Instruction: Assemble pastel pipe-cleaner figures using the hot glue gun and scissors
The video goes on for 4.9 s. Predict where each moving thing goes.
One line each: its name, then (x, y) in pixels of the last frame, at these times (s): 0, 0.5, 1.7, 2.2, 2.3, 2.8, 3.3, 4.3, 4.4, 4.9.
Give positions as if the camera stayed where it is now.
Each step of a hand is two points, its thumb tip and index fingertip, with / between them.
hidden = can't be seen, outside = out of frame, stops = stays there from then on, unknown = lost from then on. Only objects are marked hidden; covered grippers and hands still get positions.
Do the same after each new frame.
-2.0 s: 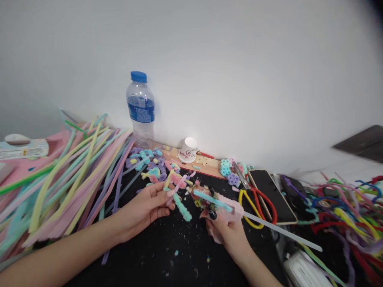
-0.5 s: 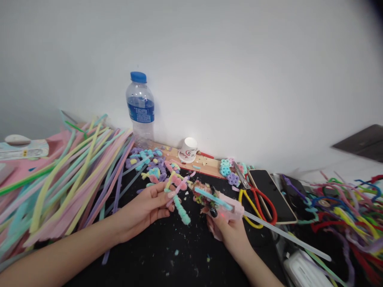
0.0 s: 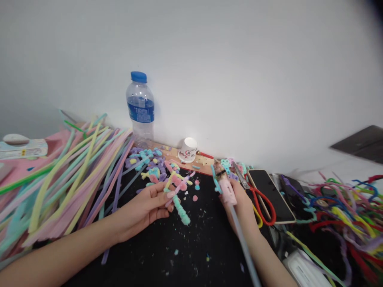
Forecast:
pastel pipe-cleaner dragonfly: (175, 194) (176, 195) (180, 203) (180, 203) (180, 203) (181, 208) stops
small pink pipe-cleaner piece: (195, 198) (195, 198) (197, 207) (196, 205) (196, 207) (196, 212) stops
left hand: (176, 193)/(174, 193) (176, 193)/(174, 193) (184, 202)/(181, 201) (183, 201)/(177, 203) (183, 201)/(178, 202) (184, 206)/(180, 208) stops
right hand: (223, 195)/(222, 181) (224, 198)/(221, 180) (198, 211)/(198, 205) (203, 209)/(199, 200) (202, 211)/(199, 201) (199, 212)/(199, 205) (197, 213)/(202, 204) (197, 215)/(203, 205) (197, 215)/(203, 205) (196, 215)/(198, 206)

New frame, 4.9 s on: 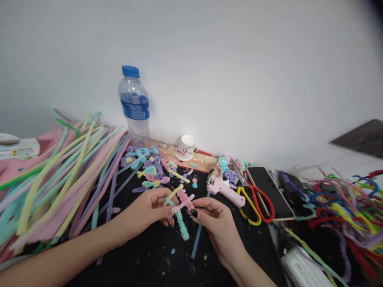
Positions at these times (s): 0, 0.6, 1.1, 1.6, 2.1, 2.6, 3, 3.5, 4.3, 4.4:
pastel pipe-cleaner dragonfly: (178, 207) (177, 208) (176, 211) stops
small pink pipe-cleaner piece: (190, 208) (189, 209) (186, 211) stops
left hand: (181, 207)/(179, 207) (182, 207)/(181, 207) (182, 207)/(183, 208) (183, 209)/(182, 211) (182, 209)/(181, 212) (181, 211)/(182, 213) (182, 211)/(182, 214) (183, 213)/(183, 215) (183, 209)/(181, 211) (182, 208)/(180, 212)
right hand: (192, 214)/(195, 204) (192, 214)/(190, 211) (189, 217)/(184, 215) (189, 217)/(182, 219) stops

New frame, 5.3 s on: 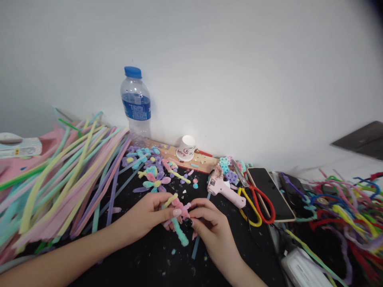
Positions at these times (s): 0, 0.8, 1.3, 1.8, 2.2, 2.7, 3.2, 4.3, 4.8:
left hand: (183, 212)/(185, 215) (182, 215)/(185, 217) (182, 216)/(184, 218) (184, 216)/(184, 216) (182, 209)/(184, 216) (183, 214)/(184, 219) (183, 214)/(183, 219) (183, 214)/(175, 226) (185, 211)/(177, 225)

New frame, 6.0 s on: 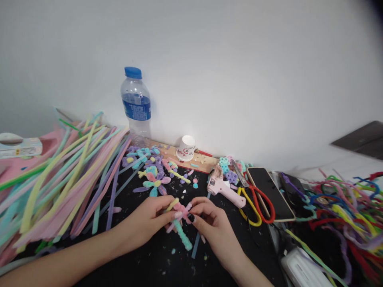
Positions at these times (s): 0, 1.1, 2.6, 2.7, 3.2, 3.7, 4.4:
pastel pipe-cleaner dragonfly: (178, 218) (177, 218) (177, 216) (177, 215) (174, 199) (170, 193) (169, 192)
left hand: (184, 211)/(175, 222) (184, 213)/(178, 222) (182, 209)/(179, 218) (182, 208)/(180, 216) (179, 201)/(179, 191) (175, 193)/(174, 189) (175, 191)/(177, 191)
right hand: (189, 216)/(189, 219) (189, 218)/(187, 218) (190, 218)/(188, 216) (190, 217)/(187, 215) (195, 213)/(192, 203) (228, 190)/(228, 203) (227, 196)/(228, 181)

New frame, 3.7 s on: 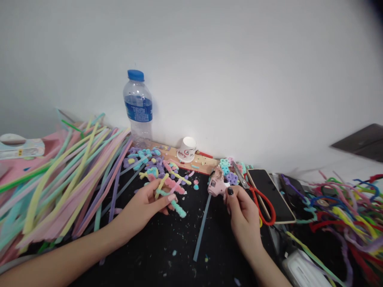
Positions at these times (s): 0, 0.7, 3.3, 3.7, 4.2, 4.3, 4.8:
pink hot glue gun: (220, 187) (221, 187) hidden (216, 208) (218, 206) (218, 206) (232, 192)
left hand: (177, 194)/(174, 191) (176, 192)/(178, 192) (170, 188)/(172, 188) (170, 187)/(172, 188) (170, 188)/(172, 189) (171, 189)/(173, 188) (173, 191)/(175, 190)
right hand: (229, 191)/(229, 205) (228, 198)/(229, 182) unknown

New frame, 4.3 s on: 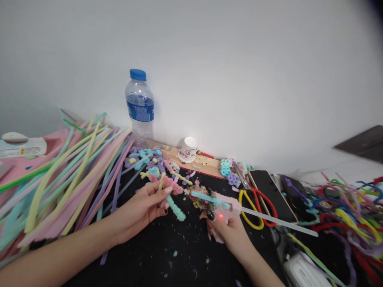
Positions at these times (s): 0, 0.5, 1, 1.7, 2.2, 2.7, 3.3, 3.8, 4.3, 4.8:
pastel pipe-cleaner dragonfly: (169, 194) (170, 195) (171, 195) (170, 196) (170, 195) (173, 199) (172, 205) stops
pink hot glue gun: (220, 207) (234, 193) (225, 186) stops
small blue pipe-cleaner piece: (198, 188) (198, 188) (198, 188) (198, 187) (204, 196) (198, 208) (190, 211) stops
left hand: (172, 189)/(174, 189) (174, 191)/(177, 190) (175, 190)/(179, 191) (175, 190)/(179, 192) (175, 190)/(180, 191) (179, 195)/(182, 196) (183, 202)/(179, 202) (184, 204)/(180, 204) stops
right hand: (208, 212)/(203, 208) (223, 196)/(223, 188) (231, 195)/(233, 178) (202, 192)/(199, 189) (213, 196)/(206, 195) (200, 205)/(200, 206) (193, 214)/(193, 211) (194, 210)/(192, 212) (193, 208)/(190, 214) (193, 210)/(187, 216)

